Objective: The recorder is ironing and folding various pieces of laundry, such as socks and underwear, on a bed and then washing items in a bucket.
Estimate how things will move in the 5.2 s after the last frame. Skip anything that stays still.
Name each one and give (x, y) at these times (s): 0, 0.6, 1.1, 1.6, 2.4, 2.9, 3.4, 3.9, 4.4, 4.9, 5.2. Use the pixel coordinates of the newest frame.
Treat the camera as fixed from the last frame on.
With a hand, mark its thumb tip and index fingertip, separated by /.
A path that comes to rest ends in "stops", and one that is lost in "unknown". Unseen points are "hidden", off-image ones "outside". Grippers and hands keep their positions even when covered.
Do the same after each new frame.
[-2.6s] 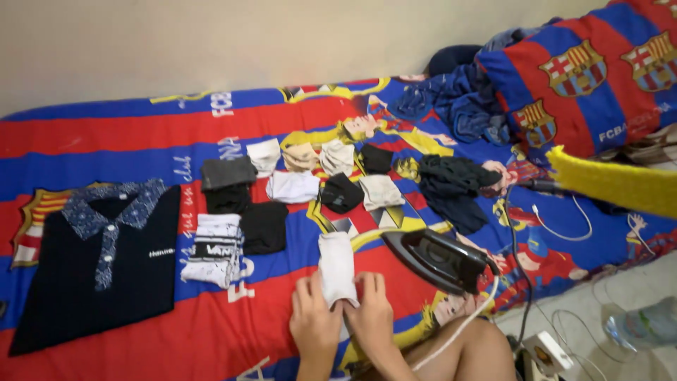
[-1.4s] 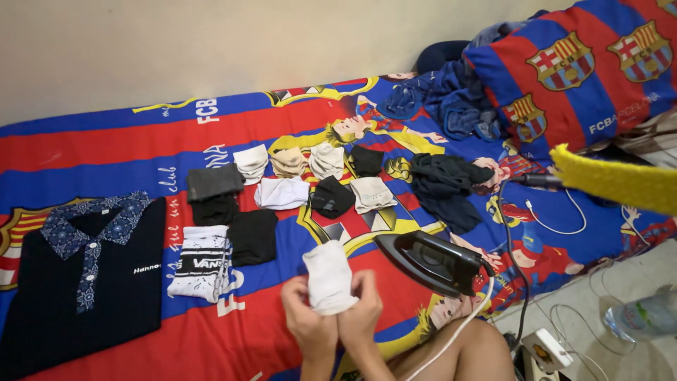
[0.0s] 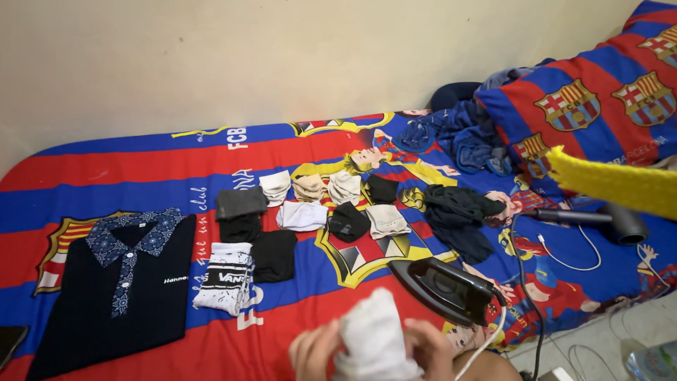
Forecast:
white sock: (373, 339) (345, 317) (342, 309) (341, 311) (324, 314) (331, 297) (312, 321) (327, 313) (328, 293) (330, 287) (330, 287)
black clothes iron: (444, 289) (444, 289) (444, 289) (439, 299) (373, 307) (335, 337) (344, 314) (375, 300) (320, 340) (303, 349) (317, 331)
left hand: (332, 364)/(311, 343) (300, 329)/(307, 311) (313, 314)/(301, 318) (319, 326)/(304, 315) (324, 351)/(296, 309) (326, 358)/(288, 303) (324, 361)/(282, 305) (301, 316)/(290, 311) (281, 321)/(274, 319) (264, 334)/(250, 314) (279, 326)/(265, 309)
right hand: (400, 361)/(414, 323) (378, 277)/(379, 270) (411, 280)/(424, 258) (439, 284)/(457, 282) (371, 285)/(389, 286) (324, 324)/(347, 319) (343, 285)/(366, 286) (376, 274)/(394, 272) (316, 322)/(334, 317) (297, 327)/(323, 326) (308, 304)/(332, 301)

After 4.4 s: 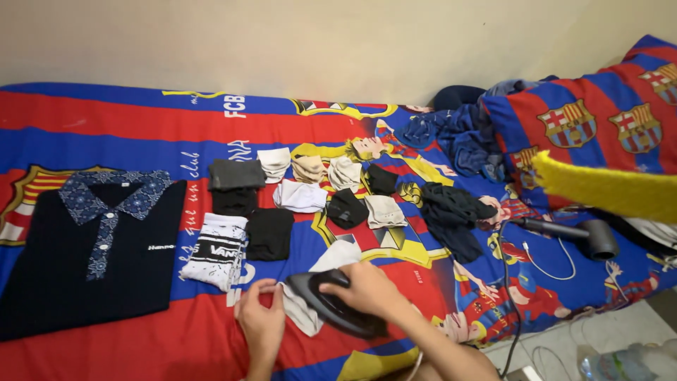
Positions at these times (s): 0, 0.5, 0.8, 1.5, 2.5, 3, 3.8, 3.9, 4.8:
white sock: (330, 262) (334, 257) (334, 257) (334, 257) (325, 274) (328, 272) (331, 269) (364, 222) (377, 207)
black clothes iron: (333, 303) (313, 312) (327, 294) (399, 261) (413, 262) stops
left hand: (278, 286)/(272, 283) (263, 296)/(251, 276) (278, 289)/(266, 272) (294, 287)/(284, 282) (283, 295)/(289, 274) (300, 300)/(298, 294) (315, 273)/(306, 265) (317, 269)/(310, 263) (317, 280)/(309, 264)
right hand: (319, 288)/(334, 286) (300, 291)/(323, 293) (311, 270)/(333, 270) (391, 236)/(412, 241) (405, 243)/(426, 236) (315, 312)/(318, 301) (337, 258)/(338, 246) (370, 218)/(374, 207) (372, 204)/(380, 197)

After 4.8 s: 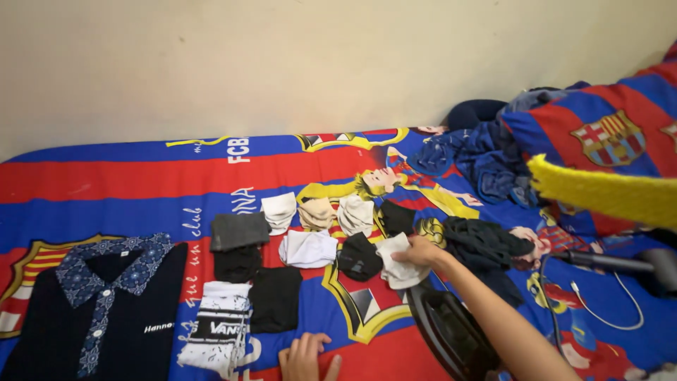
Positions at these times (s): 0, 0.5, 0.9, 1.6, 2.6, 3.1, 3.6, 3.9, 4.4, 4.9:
white sock: (398, 257) (389, 167) (367, 191) stops
folded off-white sock: (406, 275) (387, 180) (368, 202) stops
dark charcoal underwear: (484, 242) (484, 242) (484, 242) (523, 235) (334, 334) (347, 333) (343, 354) outside (353, 302) (335, 360)
right hand: (392, 254)/(400, 244) (388, 157)/(396, 154) (433, 199)/(451, 182) (566, 204)/(558, 192) (440, 345)/(444, 315) (377, 366)/(388, 343) (423, 371)/(414, 363) (468, 351)/(454, 335) (459, 283)/(445, 272) outside/(387, 371)

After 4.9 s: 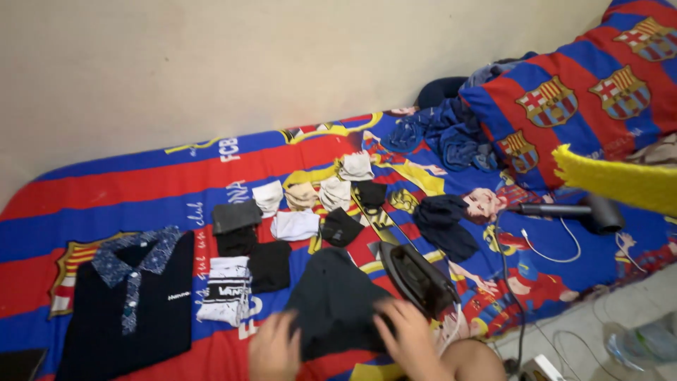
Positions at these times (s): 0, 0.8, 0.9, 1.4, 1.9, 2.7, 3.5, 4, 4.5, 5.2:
black clothes iron: (417, 278) (417, 278) (417, 278) (417, 278) (417, 278) (339, 305) (452, 288) stops
dark charcoal underwear: (334, 307) (360, 307) (355, 300) (329, 314) (329, 314) (329, 314) (393, 247) (433, 203) (460, 230) (464, 208)
navy underwear: (445, 224) (445, 224) (445, 224) (445, 224) (445, 224) (445, 224) (460, 243) (500, 233) (522, 255) (472, 232)
left hand: (301, 339)/(296, 318) (325, 275)/(313, 276) (326, 274)/(314, 271) (330, 295)/(323, 272) (312, 312)/(303, 292) (287, 320)/(278, 310) unknown
right hand: (376, 326)/(379, 313) (360, 266)/(368, 263) (359, 270)/(367, 263) (339, 291)/(347, 267) (370, 280)/(380, 262) (334, 286)/(355, 283) (463, 232)/(466, 214) (536, 210)/(514, 223) (544, 237)/(535, 235) (472, 300)/(477, 295)

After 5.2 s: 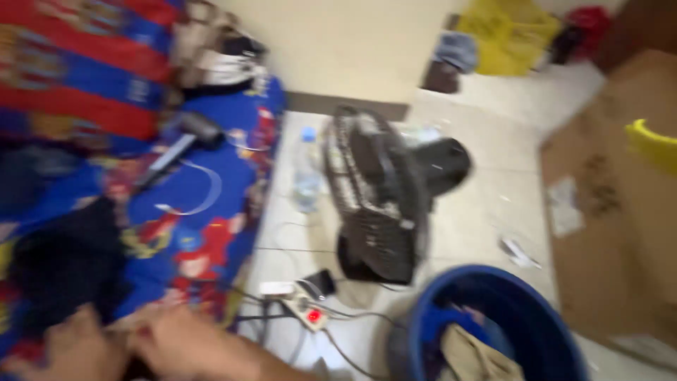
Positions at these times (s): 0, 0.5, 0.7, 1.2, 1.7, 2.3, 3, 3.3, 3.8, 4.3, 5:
beige garment: (478, 358) (478, 358) outside (418, 338) (246, 340) (227, 371) (137, 257) (160, 260) stops
bundle of purple, blue and tan clothes: (444, 339) (444, 339) (444, 339) (444, 339) (446, 366) (264, 227) (113, 202) (132, 235) (126, 224) (207, 197) (207, 197)
long black garment: hidden hidden hidden hidden hidden (466, 337) (466, 337) (466, 337) (466, 337) (466, 337) (519, 341)
gray patterned garment: hidden hidden hidden hidden hidden (463, 300) (463, 300) (463, 300) (463, 300) (463, 300) (459, 370)
left hand: (117, 328)/(80, 310) (145, 306)/(132, 309) (142, 321)/(130, 311) (383, 329)/(380, 280) (259, 347)/(249, 311) (207, 324)/(189, 289) (104, 250)/(71, 232) (143, 264)/(97, 237) (77, 253)/(53, 231) (335, 305)/(310, 293) (439, 352)/(396, 306)
right hand: (140, 350)/(147, 331) outside/(459, 335) outside/(463, 350) (479, 351)/(450, 284) outside/(451, 357) (314, 223)/(291, 193) (171, 200)/(139, 159) (165, 235)/(137, 194) (189, 235)/(188, 217) (494, 373)/(447, 326) (494, 337)/(474, 296)

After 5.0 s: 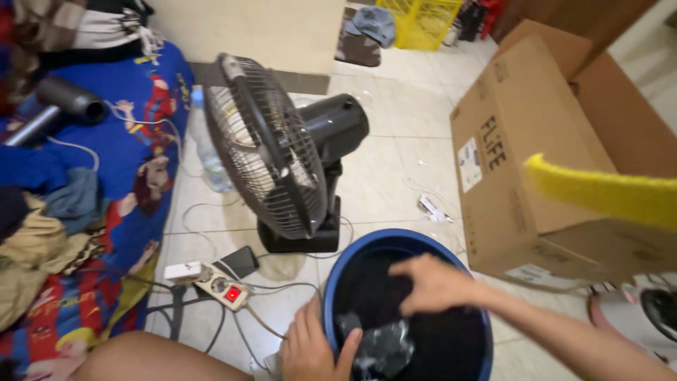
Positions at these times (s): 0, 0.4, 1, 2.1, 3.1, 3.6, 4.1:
long black garment: (418, 317) (270, 291) outside outside outside stops
gray patterned garment: (379, 347) (162, 230) outside outside stops
right hand: (406, 311)/(391, 273) (263, 194)/(276, 208) outside unknown

